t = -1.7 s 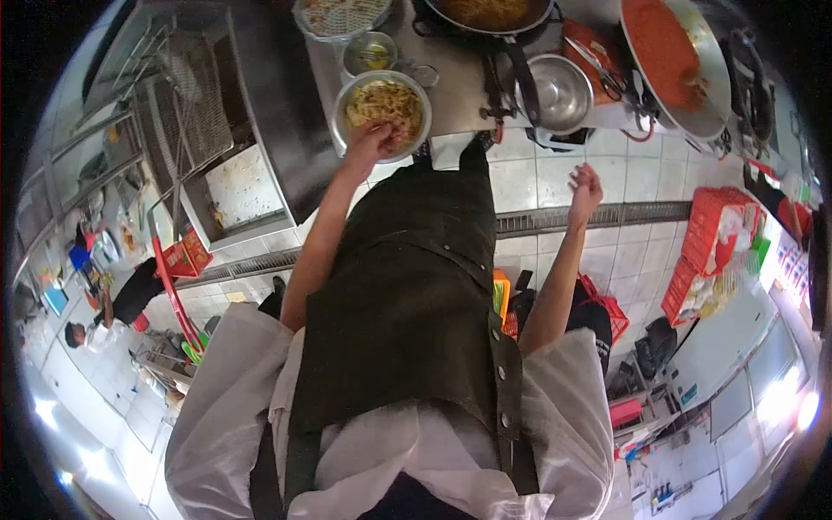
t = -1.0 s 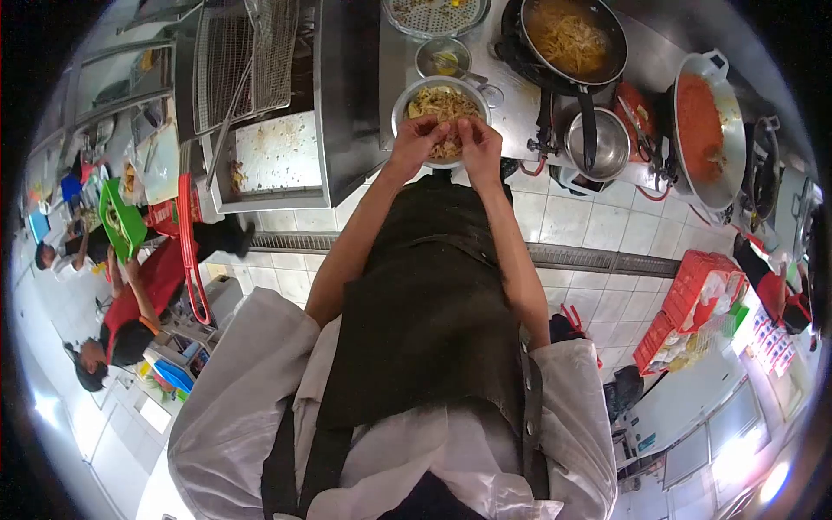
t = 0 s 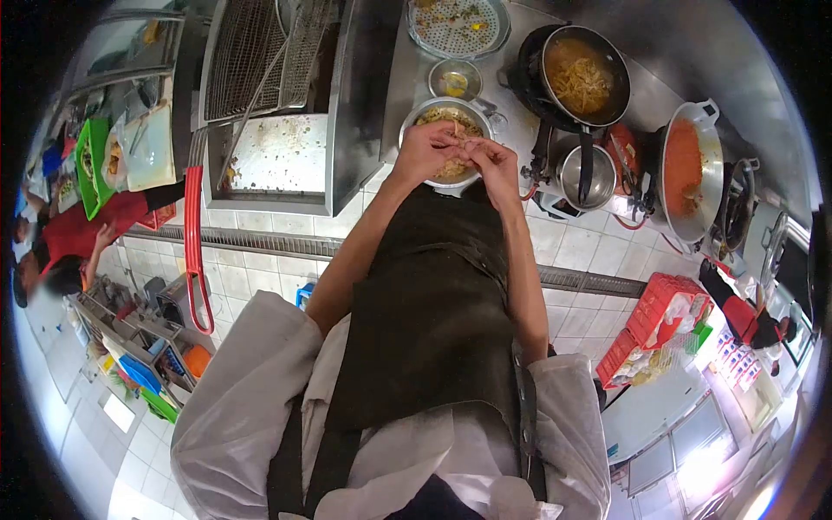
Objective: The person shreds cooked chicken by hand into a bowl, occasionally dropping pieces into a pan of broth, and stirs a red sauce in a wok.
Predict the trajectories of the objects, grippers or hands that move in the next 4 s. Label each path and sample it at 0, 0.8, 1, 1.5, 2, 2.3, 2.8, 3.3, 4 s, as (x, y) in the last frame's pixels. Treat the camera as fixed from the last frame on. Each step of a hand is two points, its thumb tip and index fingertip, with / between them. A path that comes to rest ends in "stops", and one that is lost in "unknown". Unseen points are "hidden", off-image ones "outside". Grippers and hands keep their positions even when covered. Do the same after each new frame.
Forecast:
piece of cooked chicken: (463, 146) (611, 82) (607, 78) hidden hidden hidden hidden hidden hidden
left hand: (463, 150)/(461, 131) (593, 83)/(602, 78) (591, 77)/(603, 76) (560, 85)/(573, 74) (438, 163)/(439, 133) (444, 159)/(450, 130) (423, 156)/(427, 145) (427, 157)/(425, 135) (448, 149)/(452, 145)
right hand: (473, 148)/(467, 142) (622, 76)/(618, 74) (619, 76)/(615, 68) (508, 138)/(509, 128) (461, 141)/(460, 135) (517, 116)/(515, 110) (596, 62)/(603, 53) (451, 154)/(456, 144) (463, 146)/(460, 149)

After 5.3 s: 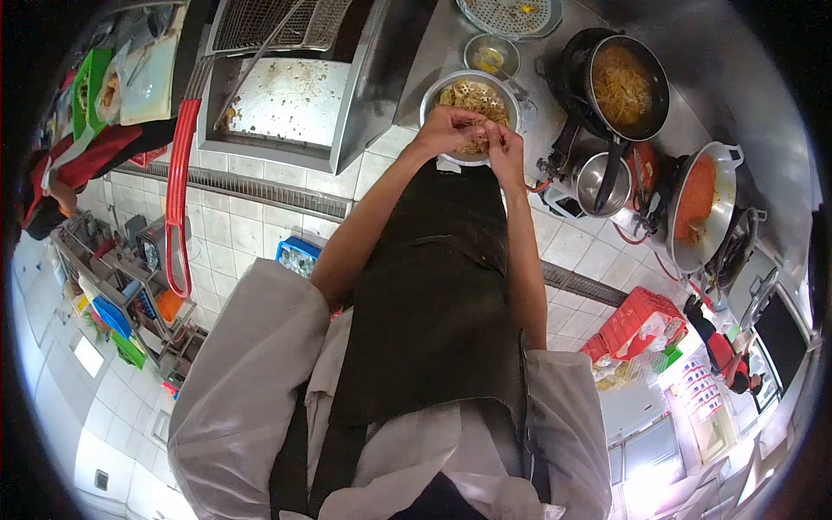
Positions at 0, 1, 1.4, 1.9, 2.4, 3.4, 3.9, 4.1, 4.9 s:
piece of cooked chicken: (484, 129) (478, 126) (477, 137) (501, 148) (489, 186) (505, 162) (486, 140) (486, 136) (629, 92)
left hand: (484, 130)/(485, 122) (459, 119)/(468, 111) (475, 136)/(477, 126) (472, 129)/(477, 124) (589, 240)/(589, 236) (502, 160)/(505, 142) (479, 148)/(483, 141) (465, 130)/(470, 123) (485, 135)/(482, 104)
right hand: (487, 124)/(480, 126) (501, 121)/(492, 119) (482, 130)/(481, 127) (507, 142)/(499, 139) (492, 177)/(489, 174) (510, 164)/(501, 161) (497, 136)/(480, 144) (504, 132)/(483, 133) (621, 85)/(618, 95)

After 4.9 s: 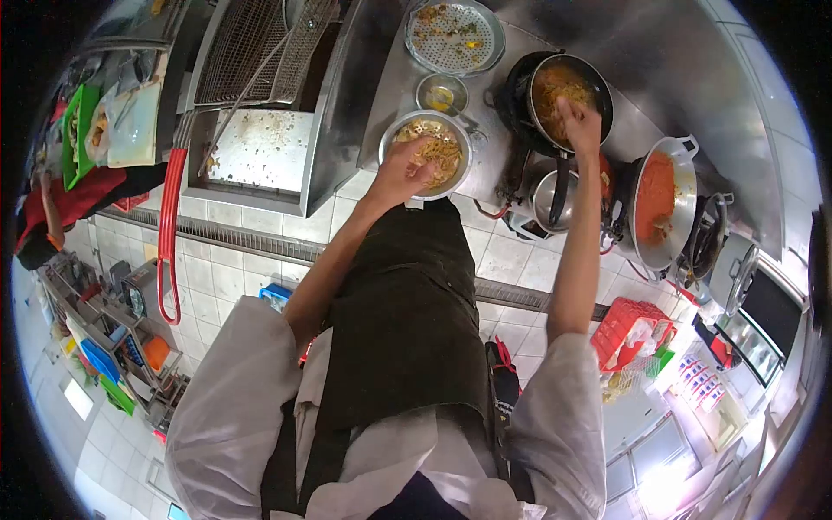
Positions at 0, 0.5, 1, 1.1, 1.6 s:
piece of cooked chicken: hidden (433, 144) (436, 170) (433, 169) (414, 169)
left hand: (433, 169)/(428, 140) (444, 155)/(439, 126) (434, 182)/(433, 169) (427, 178)/(424, 170) (407, 173)/(404, 159)
right hand: (556, 102)/(556, 112) (548, 114)/(535, 99) (444, 156)/(432, 165) (446, 156)/(430, 163) (419, 166)/(411, 166)

